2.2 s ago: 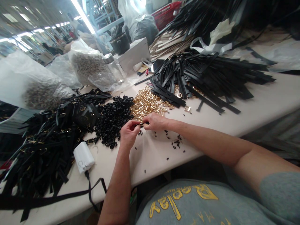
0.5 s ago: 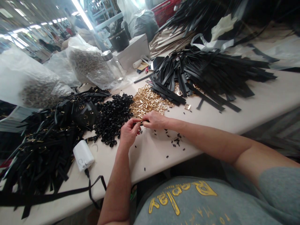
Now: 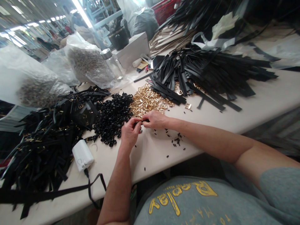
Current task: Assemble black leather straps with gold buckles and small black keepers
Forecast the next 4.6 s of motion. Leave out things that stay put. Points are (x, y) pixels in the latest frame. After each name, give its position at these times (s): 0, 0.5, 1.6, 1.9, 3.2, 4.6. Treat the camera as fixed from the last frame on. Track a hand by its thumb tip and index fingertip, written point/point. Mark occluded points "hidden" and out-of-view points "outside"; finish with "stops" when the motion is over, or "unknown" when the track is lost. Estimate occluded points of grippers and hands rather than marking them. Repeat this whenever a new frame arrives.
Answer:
left hand: (141, 122)/(142, 122) (141, 123)/(142, 122) (141, 121)/(140, 120) (141, 122)/(141, 121) (141, 122)/(141, 121) (136, 119)/(136, 117)

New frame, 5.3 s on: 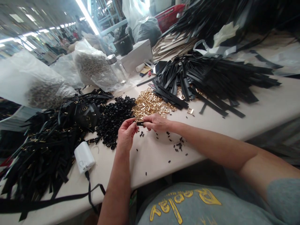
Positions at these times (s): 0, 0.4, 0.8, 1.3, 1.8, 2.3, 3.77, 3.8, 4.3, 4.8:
gold buckle: (137, 122) (141, 124) (138, 124) (140, 125) stops
left hand: (137, 123)/(135, 120) (140, 125)/(139, 122) (137, 125)/(135, 122) (140, 126)/(138, 123) (140, 128)/(138, 125) (139, 128)/(137, 125) (144, 128)/(142, 125) stops

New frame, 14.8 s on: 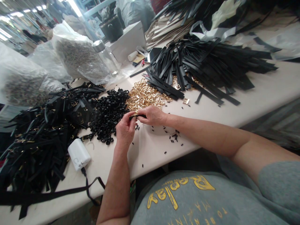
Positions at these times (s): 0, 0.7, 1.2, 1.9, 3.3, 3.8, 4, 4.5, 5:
left hand: (134, 118)/(134, 113) (134, 119)/(134, 113) (135, 119)/(135, 114) (135, 119)/(136, 114) (135, 118)/(132, 110) (133, 117)/(129, 115) (135, 117)/(128, 115) (135, 117)/(129, 117) (132, 116)/(130, 115)

